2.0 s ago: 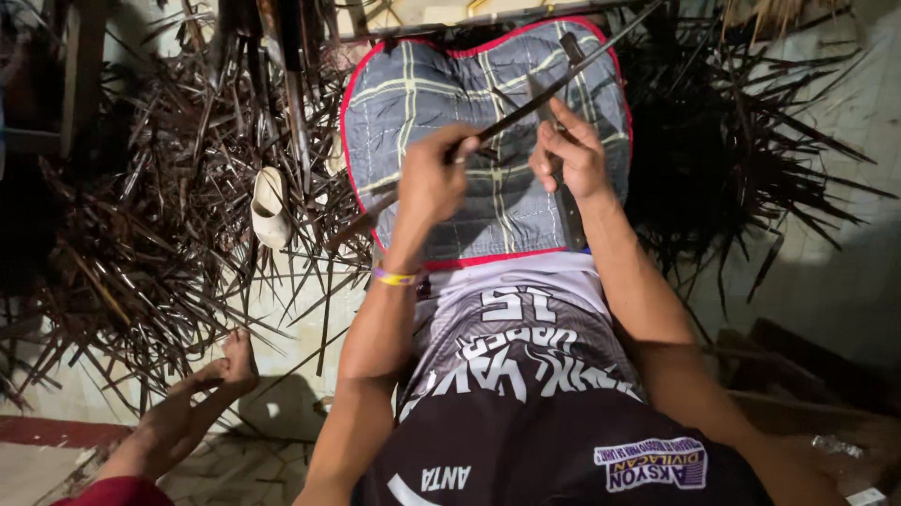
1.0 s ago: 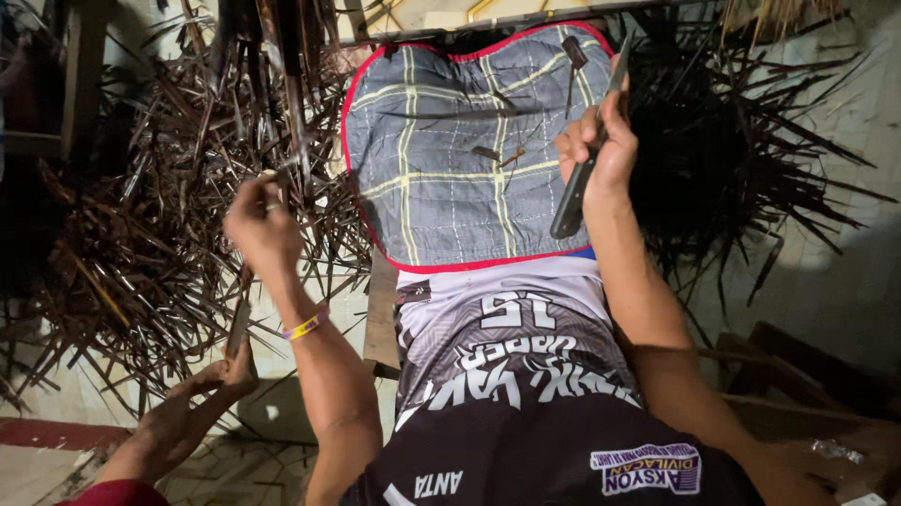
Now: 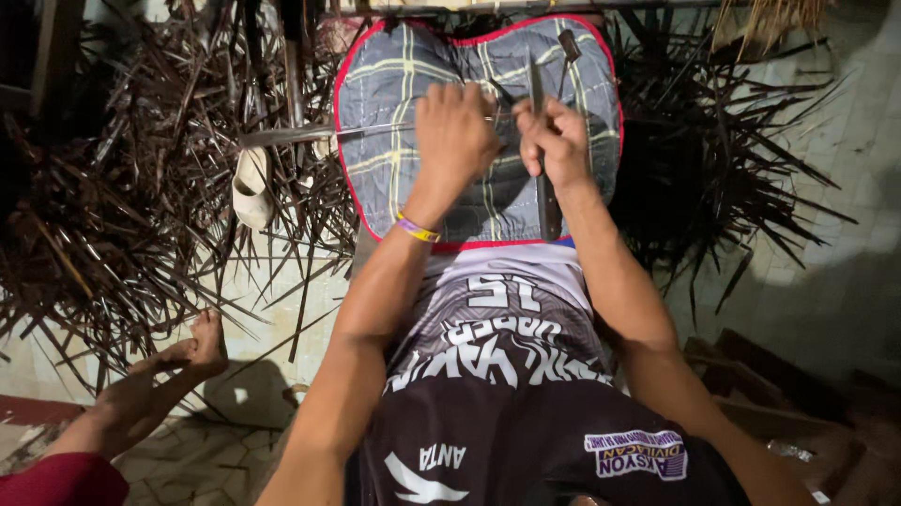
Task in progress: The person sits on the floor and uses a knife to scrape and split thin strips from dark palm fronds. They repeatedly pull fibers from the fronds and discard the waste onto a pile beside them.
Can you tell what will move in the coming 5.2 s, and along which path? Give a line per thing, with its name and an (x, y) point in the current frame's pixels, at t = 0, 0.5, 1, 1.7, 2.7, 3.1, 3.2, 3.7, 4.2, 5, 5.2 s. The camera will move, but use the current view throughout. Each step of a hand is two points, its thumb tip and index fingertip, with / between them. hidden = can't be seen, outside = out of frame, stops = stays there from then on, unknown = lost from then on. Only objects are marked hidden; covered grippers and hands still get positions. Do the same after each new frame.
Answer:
black-handled knife: (542, 148) (571, 140) (559, 141) (528, 165) (539, 164) (552, 159) (553, 159) (531, 162) (554, 162) stops
dark palm frond strip with thin midrib: (436, 125) (387, 139) (380, 139) (476, 120) (463, 137) (439, 151) (438, 150) (464, 134) (427, 163) (437, 155) (420, 160)
left hand: (484, 109)/(473, 106) (397, 147)/(399, 140) (386, 141)/(382, 135) (483, 111)/(491, 122) (462, 141)/(478, 130) (420, 175)/(444, 147) (432, 158)/(443, 144) (463, 138)/(474, 139) (420, 168)/(434, 172) (446, 148)/(455, 155) (423, 155)/(434, 162)
right hand: (521, 115)/(520, 111) (582, 83)/(578, 95) (590, 83)/(549, 89) (508, 132)/(503, 131) (521, 130)/(505, 87) (544, 117)/(531, 73) (544, 115)/(530, 73) (516, 133)/(491, 98) (546, 115)/(525, 81) (538, 121)/(521, 86) (546, 116)/(525, 80)

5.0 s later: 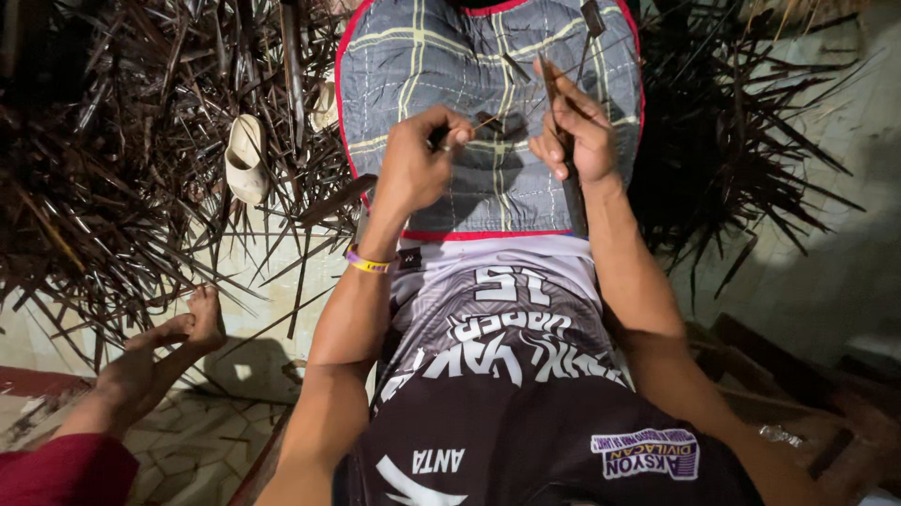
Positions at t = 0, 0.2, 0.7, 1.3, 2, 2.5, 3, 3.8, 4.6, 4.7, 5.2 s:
black-handled knife: (565, 148) (570, 149) (569, 152) (588, 127) (556, 150) (534, 163) (573, 152) (609, 126) (565, 133) (570, 133) (572, 142)
dark palm frond strip with thin midrib: (448, 141) (430, 146) (447, 135) (303, 163) (385, 115) (462, 125) (435, 147) (260, 187) (472, 126) (473, 126) (409, 108)
left hand: (457, 133)/(468, 141) (433, 141)/(445, 148) (458, 125)/(465, 132) (328, 153)/(328, 162) (396, 113)/(401, 116) (478, 116)/(472, 136) (449, 139)/(456, 152) (274, 176)/(277, 176) (513, 113)/(510, 110) (503, 120)/(504, 115) (386, 126)/(398, 112)
right hand: (557, 106)/(540, 66) (566, 100)/(545, 59) (562, 98)/(541, 60) (597, 80)/(585, 40) (547, 111)/(527, 63) (517, 138)/(501, 89) (562, 109)/(543, 78) (621, 78)/(611, 33) (553, 94)/(540, 90) (562, 91)/(552, 85) (582, 70)/(554, 86)

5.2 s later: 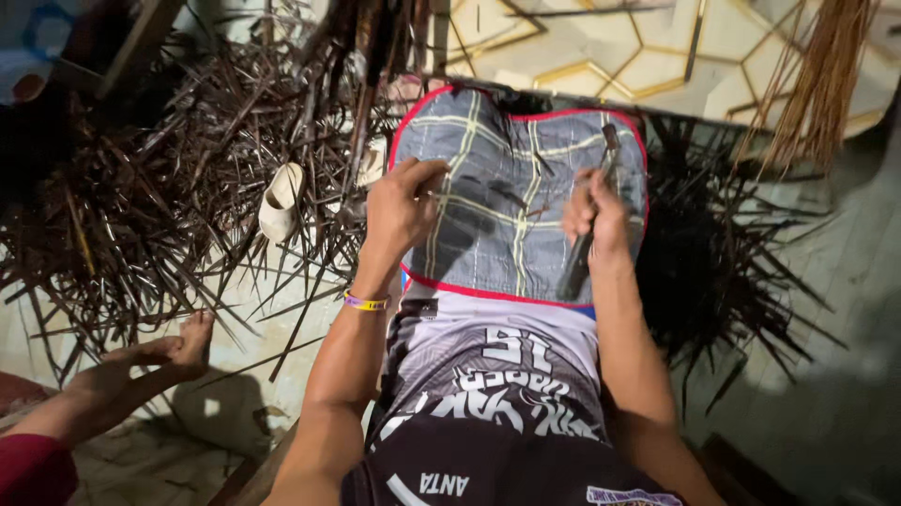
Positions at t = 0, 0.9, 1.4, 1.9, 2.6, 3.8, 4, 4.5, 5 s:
black-handled knife: (588, 228) (579, 219) (577, 222) (588, 218) (548, 238) (565, 224) (560, 230) (547, 239) (563, 234)
dark palm frond strip with thin midrib: (458, 176) (528, 175) (558, 171) (553, 181) (545, 175) (444, 166) (478, 173) (514, 189) (475, 194)
left hand: (436, 186)/(448, 177) (497, 189)/(499, 179) (528, 241)/(535, 236) (496, 202)/(508, 192) (514, 187)/(522, 195) (418, 193)/(427, 186) (458, 184)/(465, 182) (510, 192)/(509, 197) (473, 199)/(474, 203)
right hand: (603, 171)/(578, 180) (569, 177)/(567, 185) (588, 169)/(586, 201) (589, 175)/(586, 202) (532, 208)/(523, 202) (555, 184)/(553, 181) (553, 199)/(550, 193) (533, 208)/(518, 188) (553, 196)/(542, 189)

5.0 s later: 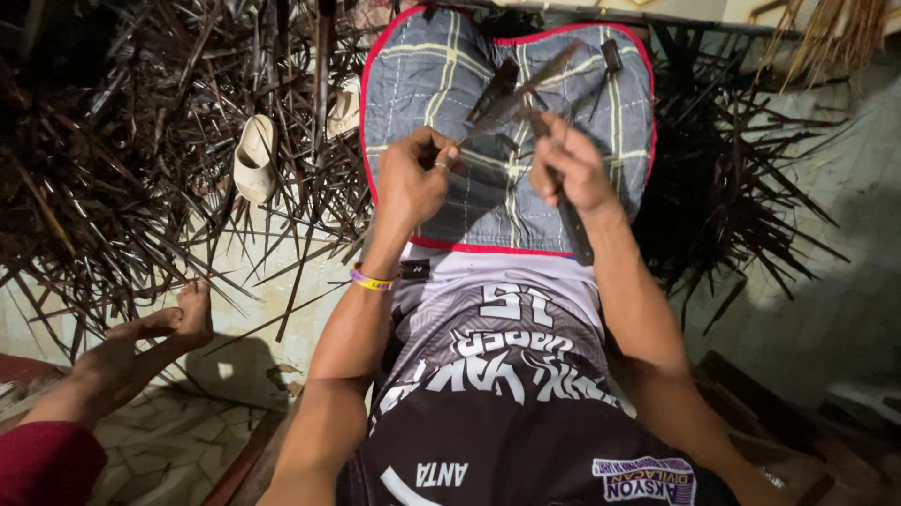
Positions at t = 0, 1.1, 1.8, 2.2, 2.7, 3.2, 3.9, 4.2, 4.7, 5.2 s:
black-handled knife: (559, 183) (585, 156) (539, 200) (584, 181) (558, 201) (576, 188) (564, 174) (579, 189) (580, 173) (587, 184)
dark palm frond strip with thin midrib: (458, 146) (389, 161) (480, 147) (459, 159) (444, 154) (476, 164) (471, 119) (479, 122) (513, 115) (592, 127)
left hand: (456, 152)/(457, 157) (391, 168)/(396, 175) (488, 149)/(487, 155) (465, 160)/(462, 170) (456, 155)/(459, 158) (484, 161)/(483, 172) (419, 124)/(435, 123) (405, 121)/(428, 124) (427, 117)/(441, 120) (474, 151)/(445, 123)
right hand: (545, 140)/(533, 133) (583, 106)/(584, 109) (518, 166)/(502, 117) (570, 126)/(551, 90) (535, 159)/(509, 116) (563, 140)/(543, 104) (544, 136)/(543, 126) (571, 132)/(569, 114) (570, 118)/(575, 108) (595, 112)/(602, 108)

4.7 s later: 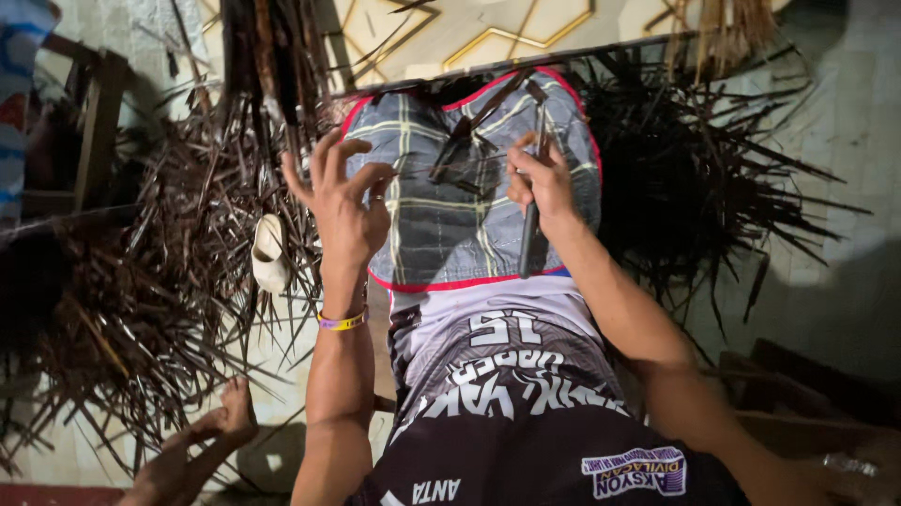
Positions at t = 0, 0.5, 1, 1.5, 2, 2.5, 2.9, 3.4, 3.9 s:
black-handled knife: (536, 194) (546, 202) (681, 145) (651, 181) (626, 203) (524, 196) (498, 148) (504, 199) (515, 186)
dark palm frond strip with thin midrib: (458, 160) (535, 152) (711, 84) hidden hidden hidden hidden hidden hidden
dark palm frond strip: hidden hidden hidden hidden hidden hidden hidden (300, 29) (317, 49)
left hand: (381, 181)/(392, 181) (430, 199)/(398, 181) (448, 217)/(413, 186) (397, 203)/(376, 191) (377, 209)/(365, 205) (393, 205)/(373, 212) (385, 206)/(369, 209) (323, 87)/(324, 42) (325, 87)/(316, 70)
right hand: (513, 150)/(516, 141) (533, 140)/(538, 135) (720, 88)/(721, 96) (663, 124)/(652, 149) (588, 180)/(598, 178) (475, 185)/(480, 185) (453, 134)/(447, 123) (464, 160)/(454, 164) (485, 145)/(484, 152)

